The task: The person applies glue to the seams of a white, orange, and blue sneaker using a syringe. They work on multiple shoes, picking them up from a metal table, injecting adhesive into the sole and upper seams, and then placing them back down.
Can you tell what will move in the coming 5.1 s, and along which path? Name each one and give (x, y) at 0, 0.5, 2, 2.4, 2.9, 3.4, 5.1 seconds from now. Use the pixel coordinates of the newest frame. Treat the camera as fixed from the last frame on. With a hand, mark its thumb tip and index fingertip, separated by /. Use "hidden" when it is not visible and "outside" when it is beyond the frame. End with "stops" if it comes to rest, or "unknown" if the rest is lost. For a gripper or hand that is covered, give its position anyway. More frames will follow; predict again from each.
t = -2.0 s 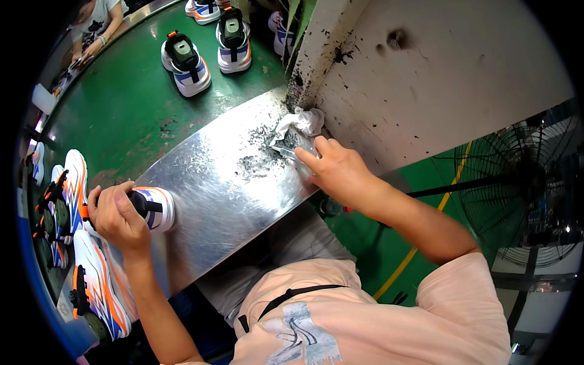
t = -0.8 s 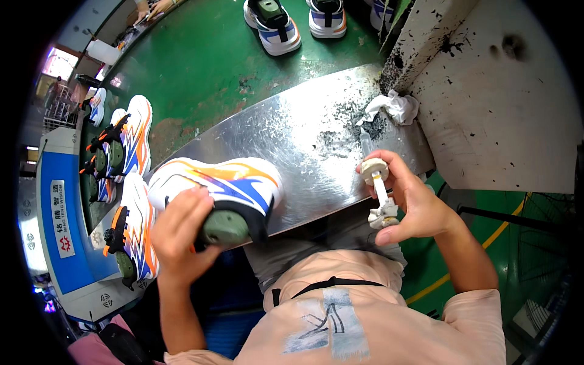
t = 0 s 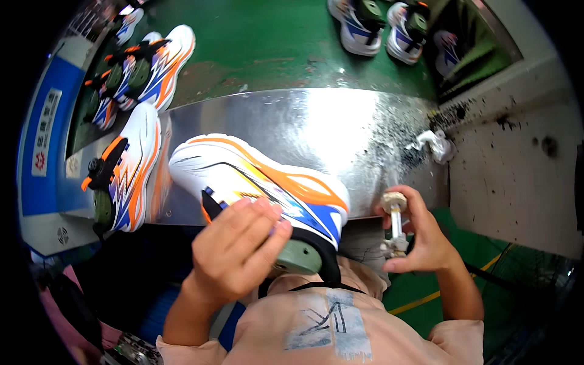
glue syringe: (394, 208) (275, 137) (323, 226) (382, 240) (403, 224) (420, 216) (343, 227)
white, orange and blue sneaker: (265, 196) (249, 199) (255, 200) (268, 199) (295, 182) (340, 187) (265, 226)
left hand: (271, 241)/(279, 225) (282, 265)/(289, 251) (280, 262)/(288, 254) (276, 247)/(282, 229) (269, 221)/(287, 181) (320, 185)/(328, 128) (261, 266)/(258, 263)

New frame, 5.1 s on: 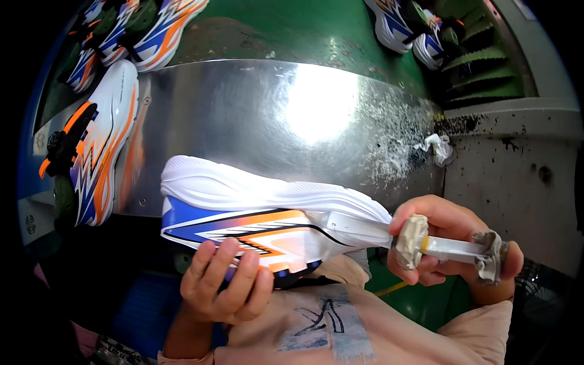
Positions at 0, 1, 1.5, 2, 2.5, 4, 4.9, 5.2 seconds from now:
glue syringe: (401, 240) (428, 236) (408, 244) (438, 189) (439, 194) (398, 210) (421, 204) (418, 210)
white, orange and blue sneaker: (269, 224) (302, 172) (306, 151) (294, 179) (292, 181) (371, 13) stops
white, orange and blue sneaker: (166, 32) (166, 32) (166, 32) (166, 32) (166, 32) (220, 64) (285, 172) (282, 164)
left hand: (263, 270)/(265, 271) (264, 200)/(277, 139) (279, 167)/(274, 77) (263, 222)/(264, 183) (270, 228)/(261, 197) (186, 81)/(160, 58) (291, 228)/(312, 209) (299, 233)/(317, 210)
right hand: (552, 249)/(373, 218) (488, 267)/(406, 219) (436, 295)/(396, 233) (453, 252)/(424, 169) (393, 281)/(457, 173) (383, 267)/(394, 193) (403, 260)/(412, 189) (413, 267)/(415, 191)

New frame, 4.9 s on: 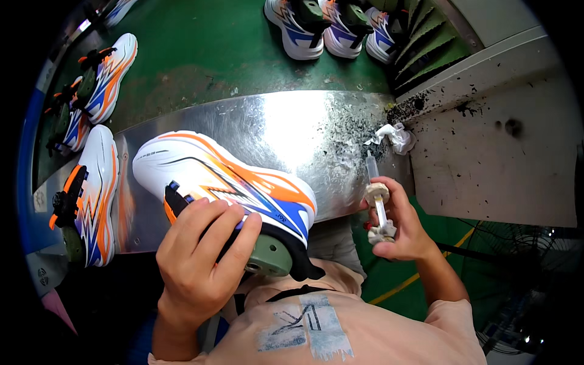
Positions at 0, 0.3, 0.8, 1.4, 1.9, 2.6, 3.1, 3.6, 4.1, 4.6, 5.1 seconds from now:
glue syringe: (377, 194) (370, 202) (168, 127) (136, 133) (228, 153) (357, 239) (374, 227) (370, 225) (369, 230) (367, 251) (286, 144)
white, orange and blue sneaker: (233, 196) (226, 191) (229, 195) (243, 195) (235, 198) (228, 204) (251, 200) (302, 175) (351, 179) (322, 198) (235, 218)
left hand: (239, 241)/(247, 223) (243, 244)/(249, 222) (255, 266)/(261, 254) (258, 277)/(255, 256) (257, 276)/(261, 264) (243, 258)/(246, 246) (249, 255)/(241, 219) (262, 213)/(271, 155) (311, 173)/(300, 122) (315, 140)/(286, 117) (222, 252)/(227, 251)
right hand: (368, 253)/(368, 182) (373, 258)/(368, 184) outside/(157, 110) (123, 7)/(131, 123) (443, 30)/(210, 143) (463, 235)/(344, 225) (458, 231)/(351, 217) (434, 229)/(345, 220) (392, 239)/(353, 216) (429, 268)/(371, 227) (375, 78)/(264, 140)

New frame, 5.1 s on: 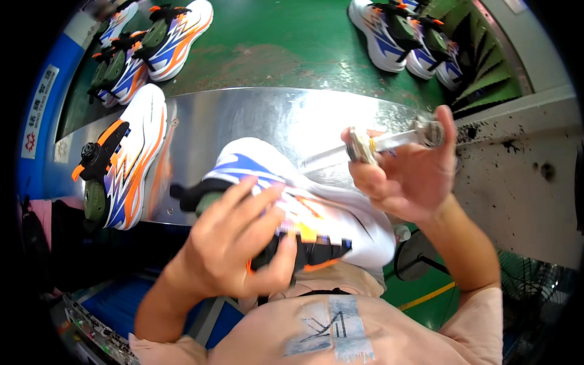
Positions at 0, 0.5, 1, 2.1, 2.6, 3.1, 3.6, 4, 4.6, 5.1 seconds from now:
glue syringe: (365, 148) (406, 226) (451, 244) (395, 259) (465, 208) (434, 172) (427, 166) (407, 190) (404, 199) (416, 204)
white, orange and blue sneaker: (297, 210) (297, 231) (291, 223) (326, 158) (316, 154) (312, 173) (307, 169) (310, 65) (347, 29) (347, 29)
left hand: (279, 243)/(292, 242) (280, 272)/(281, 276) (264, 257)/(256, 259) (310, 157)/(296, 94) (303, 154)/(283, 98) (298, 190)/(277, 143) (292, 181)/(269, 136) (296, 63)/(277, 34) (295, 10)/outside (175, 48)/(160, 43)
right hand: (449, 105)/(348, 139) (554, 203)/(394, 214) (527, 252)/(439, 231) (407, 249)/(380, 249) (473, 227)/(456, 188) (404, 230)/(436, 154) (391, 207)/(435, 154) (384, 244)/(412, 182) (380, 243)/(407, 186) (400, 261)/(410, 191)

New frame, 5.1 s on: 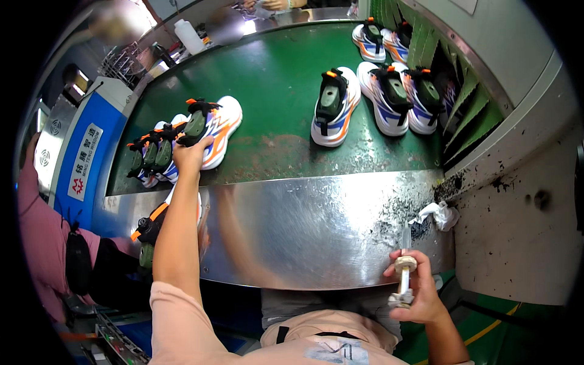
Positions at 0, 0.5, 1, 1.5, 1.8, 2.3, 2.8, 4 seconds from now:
glue syringe: (404, 266) (400, 286) (401, 281) (259, 242) (260, 235) (306, 263) (376, 324) (422, 312)
white, orange and blue sneaker: (212, 130) (263, 221) (298, 276) (311, 277) (316, 277) (310, 278) (302, 280) (369, 276)
left hand: (205, 141)/(193, 134) (267, 282)/(243, 232) (322, 326)/(333, 322) (325, 339)/(331, 329) (326, 341)/(330, 329) (321, 339)/(329, 327) (314, 334)/(320, 328) (340, 287)/(369, 248)
right hand: (384, 318)/(401, 255) (393, 331)/(399, 265) (422, 316)/(407, 258) (264, 193)/(254, 226) (259, 172)/(247, 226) (318, 281)/(308, 248) (439, 347)/(368, 311) (463, 324)/(398, 298)

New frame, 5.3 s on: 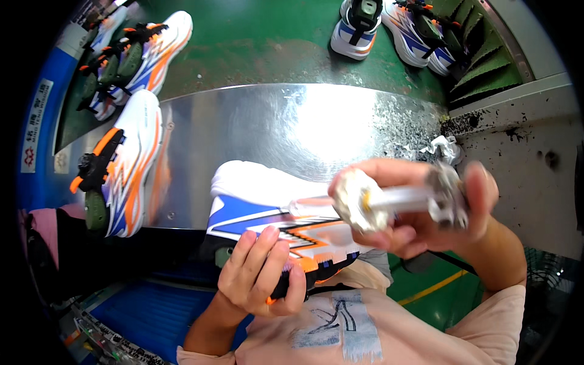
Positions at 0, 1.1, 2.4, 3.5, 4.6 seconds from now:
glue syringe: (370, 201) (454, 237) (412, 188) (418, 199) (245, 119)
white, orange and blue sneaker: (287, 224) (340, 180) (349, 13) stops
white, orange and blue sneaker: (160, 53) (160, 53) (160, 53) (299, 148) (287, 193)
left hand: (291, 263)/(297, 268) (305, 214)/(313, 166) outside (295, 198)/(308, 95) (301, 273)/(305, 262)
right hand: (483, 127)/(334, 186) (508, 274)/(428, 221) (381, 233)/(414, 176) (412, 248)/(416, 181) unknown

